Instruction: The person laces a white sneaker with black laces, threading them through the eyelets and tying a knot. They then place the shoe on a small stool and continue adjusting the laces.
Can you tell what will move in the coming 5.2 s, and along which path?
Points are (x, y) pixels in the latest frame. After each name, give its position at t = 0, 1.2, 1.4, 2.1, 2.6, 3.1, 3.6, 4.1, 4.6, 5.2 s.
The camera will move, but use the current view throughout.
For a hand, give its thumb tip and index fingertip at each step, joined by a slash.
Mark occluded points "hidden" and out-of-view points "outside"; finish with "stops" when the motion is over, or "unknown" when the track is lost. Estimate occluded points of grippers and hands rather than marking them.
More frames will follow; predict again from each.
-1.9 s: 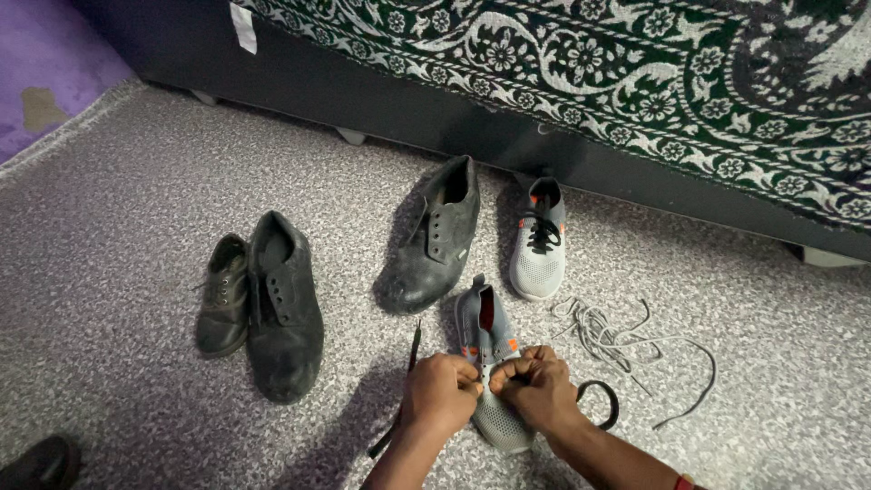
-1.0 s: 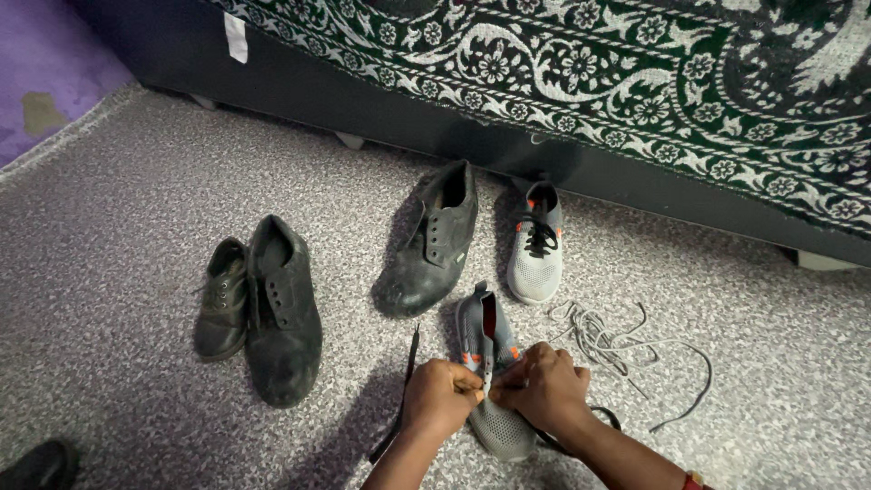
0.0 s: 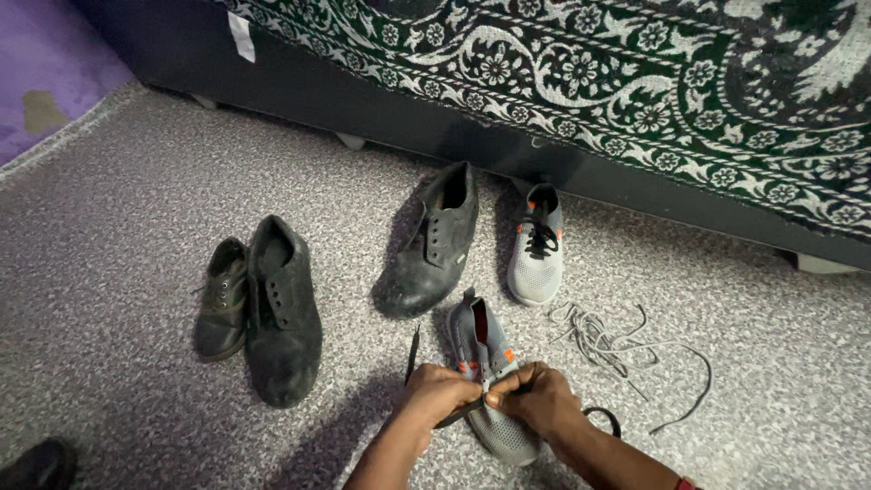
black shoelace: (483, 397) (478, 379) (476, 380) (465, 373) (465, 377) (465, 377) (461, 376) (463, 371) (453, 356) (453, 379)
left hand: (473, 395)/(468, 405) (451, 377)/(456, 376) (465, 369)/(462, 369) (434, 339)/(436, 344) (464, 348)/(454, 347) (456, 365)/(460, 368) (429, 325)/(426, 329) (483, 380)/(460, 381) (453, 352)/(445, 348) (421, 328)/(422, 319)
right hand: (489, 400)/(492, 400) (473, 415)/(508, 366) stops

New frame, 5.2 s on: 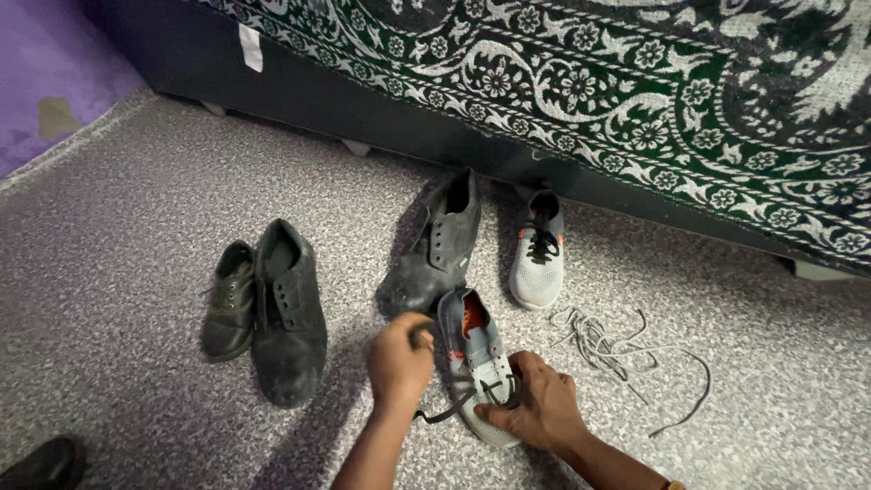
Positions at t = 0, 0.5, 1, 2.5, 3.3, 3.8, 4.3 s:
grey-white sneaker with orange accents: (483, 367) (483, 368) (484, 367) (480, 362) (504, 359) stops
black shoelace: (456, 381) (464, 376) (458, 372) (449, 367) (424, 340) (418, 330) (415, 373)
left hand: (425, 330)/(426, 321) (464, 376)/(463, 374) (413, 337)/(416, 322) (471, 366)/(457, 357) (342, 264)/(353, 280) (221, 248)/(251, 255) (295, 267)/(312, 228)
right hand: (478, 417)/(513, 367) (480, 417)/(513, 367) (480, 414)/(517, 365) (473, 391)/(473, 379) (526, 343)/(519, 349) (530, 342)/(522, 350) (548, 364)/(540, 350)

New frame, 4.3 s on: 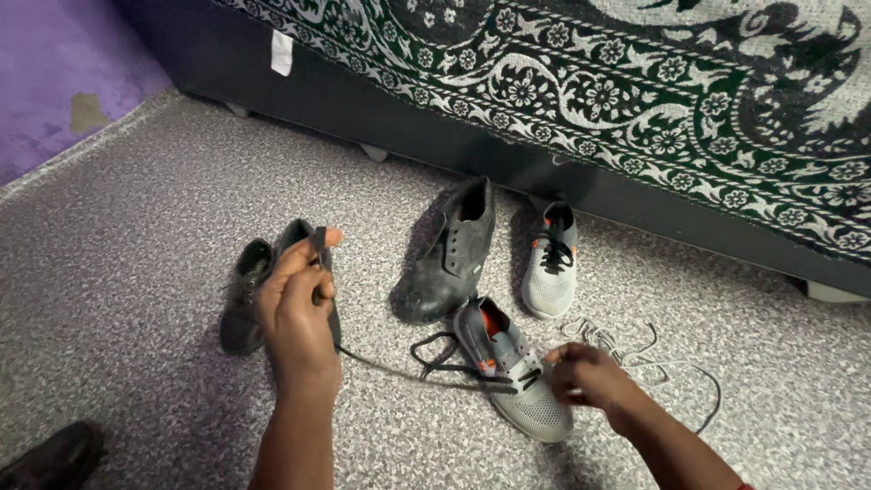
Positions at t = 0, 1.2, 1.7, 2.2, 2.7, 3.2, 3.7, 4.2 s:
grey-white sneaker with orange accents: (512, 369) (486, 373) stops
black shoelace: (429, 377) (476, 340) (467, 314) (471, 308) (481, 326) (488, 319) (508, 328) (506, 352)
left hand: (318, 268)/(335, 231) (470, 344)/(464, 346) (435, 322)/(437, 341) (451, 328)/(452, 324) (444, 312)/(439, 325) (442, 310)/(440, 291) (466, 320)/(458, 292) (502, 371)/(487, 339)
right hand: (556, 376)/(548, 361) (544, 324)/(536, 334) (642, 280)/(634, 281) (648, 281)/(638, 281) (617, 291)/(615, 291) (627, 285)/(619, 289) (632, 307)/(620, 306) (619, 340)/(605, 343)

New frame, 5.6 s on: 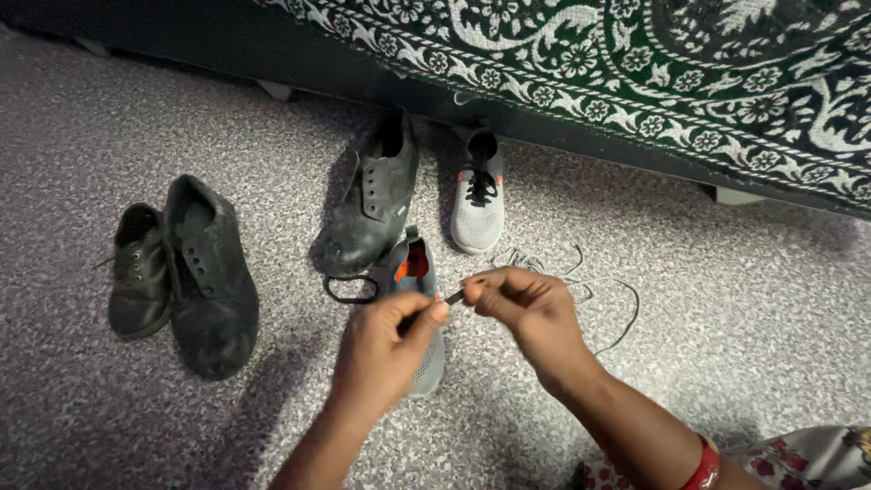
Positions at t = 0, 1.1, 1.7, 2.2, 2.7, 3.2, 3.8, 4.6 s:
black shoelace: (415, 314) (394, 323) (377, 322) (357, 337) (354, 338) (356, 341) (358, 350) (352, 354)
left hand: (445, 311)/(440, 317) (439, 315)/(445, 309) (400, 323)/(393, 324) (408, 329)/(402, 331) (409, 332)/(405, 330) (407, 334)/(409, 330) (417, 343)/(416, 338) (412, 342)/(417, 336)
right hand: (475, 294)/(467, 292) (450, 316)/(440, 312) (459, 312)/(454, 323) (459, 321)/(454, 331) (453, 341)/(442, 329) (448, 348)/(442, 329) (442, 359)/(436, 337) (447, 366)/(440, 343)

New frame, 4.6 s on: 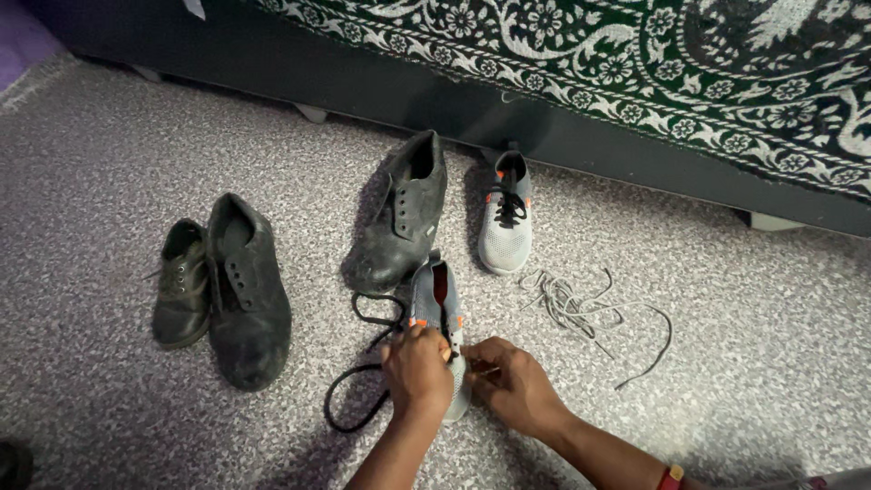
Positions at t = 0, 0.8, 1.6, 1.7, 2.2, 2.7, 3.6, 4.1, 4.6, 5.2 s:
left hand: (437, 355)/(442, 350) (444, 355)/(443, 351) (447, 355)/(448, 349) (443, 357)/(447, 353) (446, 361)/(449, 355) (448, 350)/(447, 350) (449, 350)/(448, 349) (453, 346)/(452, 342) (445, 346)/(436, 316) (444, 339)/(445, 324)
right hand: (472, 381)/(466, 358) (485, 397)/(461, 354) (483, 385)/(468, 345) (477, 370)/(468, 344) (480, 368)/(468, 345) (480, 371)/(464, 351) (479, 374)/(463, 347) (484, 382)/(465, 357) (486, 380)/(469, 363) (474, 336)/(467, 338)

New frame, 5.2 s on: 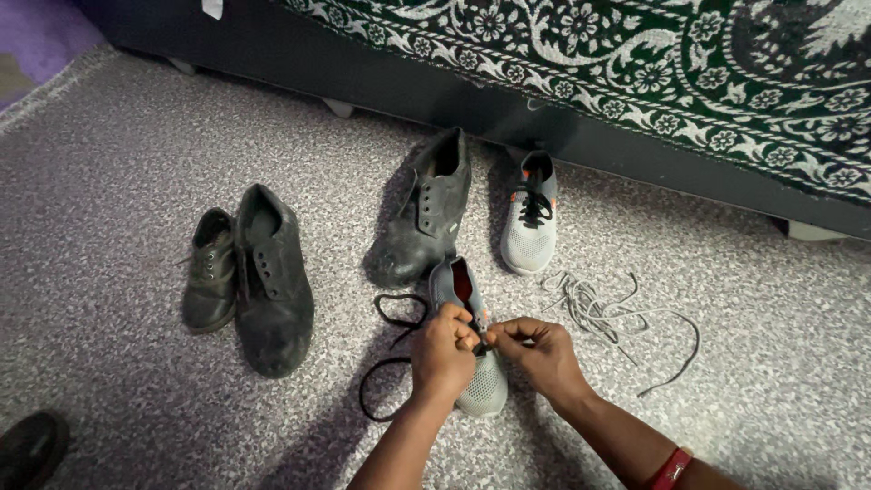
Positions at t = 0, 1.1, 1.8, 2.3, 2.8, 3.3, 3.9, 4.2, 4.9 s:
grey-white sneaker with orange accents: (470, 336) (480, 347) (477, 359) stops
black shoelace: (407, 359) (465, 373) (468, 381) (472, 387) (480, 375) (481, 375) (486, 365) (490, 360) (497, 353)
left hand: (465, 336)/(466, 320) (471, 316)/(468, 309) (483, 322)/(462, 341) (485, 324)/(465, 348) (488, 328)/(471, 332) (488, 330)/(466, 338) (487, 328)/(470, 332) stops
right hand: (495, 334)/(488, 335) (504, 331)/(503, 340) (503, 335)/(504, 346) (541, 303)/(536, 316) (506, 330)/(511, 343) (506, 344)/(504, 345) (559, 287)/(556, 299) (498, 345)/(502, 349) (521, 321)/(513, 320)

